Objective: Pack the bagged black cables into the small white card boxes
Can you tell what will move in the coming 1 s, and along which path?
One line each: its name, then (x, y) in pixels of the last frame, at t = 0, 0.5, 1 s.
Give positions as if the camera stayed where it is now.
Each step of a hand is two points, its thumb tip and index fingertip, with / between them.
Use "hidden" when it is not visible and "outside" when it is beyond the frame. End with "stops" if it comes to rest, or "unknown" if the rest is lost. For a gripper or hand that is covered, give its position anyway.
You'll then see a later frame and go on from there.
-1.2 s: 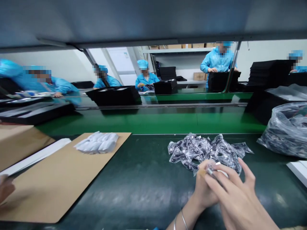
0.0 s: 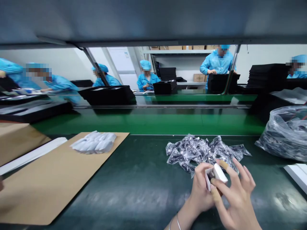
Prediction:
right hand: (217, 189)/(211, 183) (224, 190)/(221, 183) (228, 188)/(224, 181)

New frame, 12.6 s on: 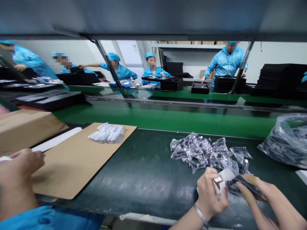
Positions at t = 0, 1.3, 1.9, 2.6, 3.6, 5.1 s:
long white card box: (218, 183) (219, 190) (221, 182) (219, 188) (232, 199) outside
bagged black cable: hidden (219, 192) (218, 183) hidden hidden hidden
left hand: (223, 189)/(220, 179) (227, 200)/(223, 197) (230, 189)/(218, 178) (229, 191)/(220, 177) (239, 201)/(239, 191) (173, 161)/(165, 157)

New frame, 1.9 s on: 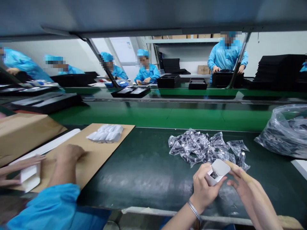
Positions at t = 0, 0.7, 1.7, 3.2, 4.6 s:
long white card box: (216, 173) (215, 178) (232, 190) (306, 181) (306, 181)
long white card box: hidden hidden hidden (158, 167) (220, 180)
bagged black cable: (242, 160) (242, 160) (242, 160) (242, 158) (233, 168)
left hand: (224, 179)/(213, 169) (224, 181)/(214, 168) (233, 190)/(233, 180) (170, 156)/(163, 153) (231, 186)/(224, 168)
right hand: (237, 172)/(225, 167) (223, 183)/(217, 175) (236, 199)/(229, 185) (237, 161)/(241, 155) (236, 186)/(220, 166)

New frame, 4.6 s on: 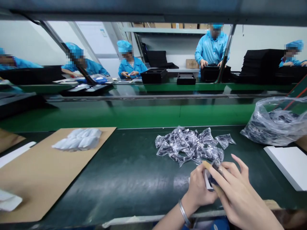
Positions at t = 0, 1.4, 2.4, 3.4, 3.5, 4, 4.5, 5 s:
long white card box: (207, 179) (212, 180) (211, 187) (235, 179) (255, 165) (276, 165) (276, 168) (276, 168)
bagged black cable: (214, 154) (214, 154) (214, 154) (214, 154) (214, 154) (214, 154) (214, 154) (207, 154)
left hand: (218, 183)/(210, 167) (221, 186)/(207, 166) (222, 188)/(214, 175) (212, 190)/(209, 175) (198, 185)/(193, 171) (180, 182)/(174, 171) (180, 181)/(176, 171) (171, 188)/(173, 207)
right hand: (221, 185)/(205, 167) (218, 179)/(219, 176) (220, 191)/(216, 181) (251, 181)/(249, 169) (271, 181)/(267, 171) (284, 185)/(281, 180) (248, 172)/(247, 165) (207, 157)/(207, 150)

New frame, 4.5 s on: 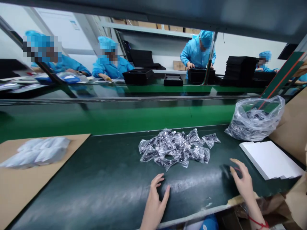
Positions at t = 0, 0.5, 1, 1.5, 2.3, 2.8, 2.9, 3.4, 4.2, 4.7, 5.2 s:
long white card box: hidden hidden hidden (49, 201) (154, 172) (183, 180) (184, 180) (185, 179) (186, 175) (184, 169) (182, 175)
bagged black cable: (201, 155) (194, 155) (205, 152) (205, 159) (204, 162) (214, 173) (210, 171) (195, 173) (191, 174) (187, 169) hidden
left hand: (166, 186)/(161, 176) (155, 196)/(158, 216) (156, 194)/(162, 213) (131, 173)/(131, 168) (157, 171)/(154, 167) (201, 182)/(196, 176) (198, 181)/(194, 176) (201, 189)/(186, 170) (201, 182)/(183, 167) (198, 177)/(188, 166) (194, 177)/(181, 165)
right hand: (232, 168)/(231, 161) (194, 157)/(194, 150) (209, 151)/(206, 148) (210, 153)/(206, 152) (208, 150)/(201, 144) (215, 183)/(221, 171) (212, 182)/(216, 173) (200, 178)/(195, 176) (192, 183)/(191, 180) (196, 171)/(190, 168) (191, 182)/(185, 174)

